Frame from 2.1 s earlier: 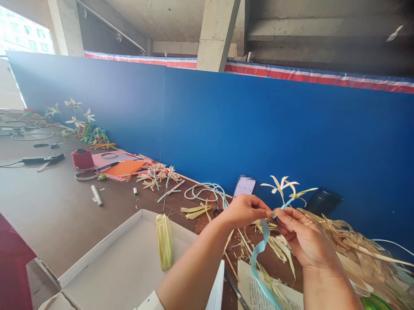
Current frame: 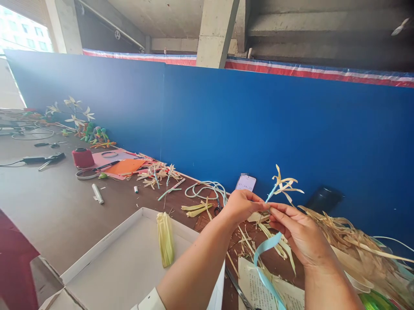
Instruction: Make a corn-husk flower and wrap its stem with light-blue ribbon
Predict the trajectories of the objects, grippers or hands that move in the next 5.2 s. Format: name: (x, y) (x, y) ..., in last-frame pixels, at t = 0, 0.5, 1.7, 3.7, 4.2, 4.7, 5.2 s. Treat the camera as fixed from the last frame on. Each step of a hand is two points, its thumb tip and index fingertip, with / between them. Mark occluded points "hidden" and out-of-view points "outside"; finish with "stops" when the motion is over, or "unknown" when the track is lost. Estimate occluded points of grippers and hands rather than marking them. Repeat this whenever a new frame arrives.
corn-husk flower with light-blue ribbon on its stem: (270, 196) (271, 198) (268, 198) (268, 207) (269, 203) (260, 196) (263, 196)
yellow hot glue gun: hidden hidden hidden hidden hidden (345, 248) (318, 242)
left hand: (273, 207)/(262, 206) (271, 208)/(267, 210) (265, 208)/(266, 208) (266, 213)/(266, 214) (266, 212)/(267, 213) (260, 206)/(260, 207) (261, 206)/(260, 207)

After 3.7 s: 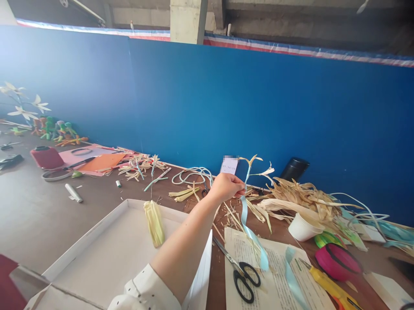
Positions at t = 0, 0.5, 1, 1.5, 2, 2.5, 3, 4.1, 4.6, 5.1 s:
corn-husk flower with light-blue ribbon on its stem: (246, 181) (247, 177) (239, 172) (242, 172) (242, 172) (236, 168) (238, 169) stops
yellow hot glue gun: hidden hidden (302, 200) (285, 201) (283, 200) (273, 197) (273, 200) stops
left hand: (245, 186)/(245, 187) (245, 185)/(246, 186) (240, 181)/(240, 182) (241, 181)/(240, 182) (241, 181)/(240, 182) (237, 177)/(236, 179) stops

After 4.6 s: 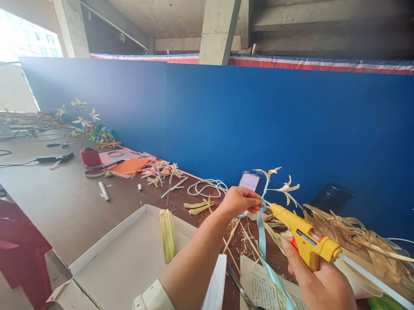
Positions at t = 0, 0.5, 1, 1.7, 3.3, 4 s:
yellow hot glue gun: (307, 237) (308, 239) (324, 247) (307, 237) stops
right hand: (285, 242)/(288, 243) (285, 243)/(291, 254) (301, 251)/(313, 285) (289, 241)/(292, 244) (287, 239)/(291, 243) (285, 238)/(289, 246)

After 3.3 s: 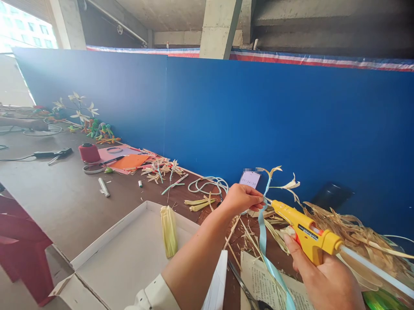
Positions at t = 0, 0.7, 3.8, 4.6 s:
left hand: (265, 199)/(264, 199) (264, 199)/(264, 199) (270, 207)/(267, 204) (262, 202)/(260, 200)
right hand: (289, 236)/(292, 240) (287, 235)/(290, 243) (315, 237)/(305, 233) (265, 201)/(263, 199)

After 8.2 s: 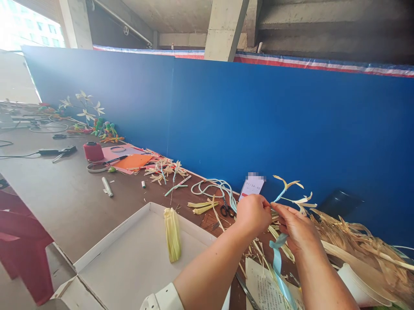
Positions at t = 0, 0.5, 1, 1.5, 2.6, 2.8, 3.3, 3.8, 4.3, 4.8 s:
left hand: (268, 208)/(270, 210) (275, 207)/(274, 209) (269, 206)/(269, 207) (270, 205)/(271, 207) (273, 207)/(273, 208) (276, 208)/(278, 208) (278, 205)/(276, 209) (270, 201)/(272, 205) stops
right hand: (272, 203)/(273, 204) (273, 202)/(275, 202) (279, 200)/(278, 204) (274, 205)/(275, 201) (274, 198)/(277, 201) (275, 199)/(278, 202) (273, 201)/(275, 201) (279, 198)/(273, 199) (275, 202)/(277, 201) (274, 199)/(276, 202)

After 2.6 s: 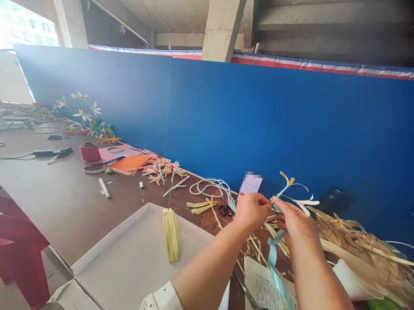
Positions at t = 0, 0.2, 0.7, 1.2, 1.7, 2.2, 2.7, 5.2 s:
corn-husk flower with light-blue ribbon on its stem: (279, 194) (280, 195) (277, 195) (272, 191) (272, 191) (274, 191) (275, 191) (270, 191)
left hand: (270, 206)/(270, 206) (274, 206)/(275, 207) (275, 204)/(273, 208) (268, 200)/(270, 204) stops
right hand: (272, 197)/(274, 200) (272, 198)/(275, 200) (271, 200)/(272, 200) (276, 196)/(270, 198) (273, 201)/(274, 200) (272, 198)/(273, 201) (272, 196)/(273, 199) (289, 203)/(286, 202)

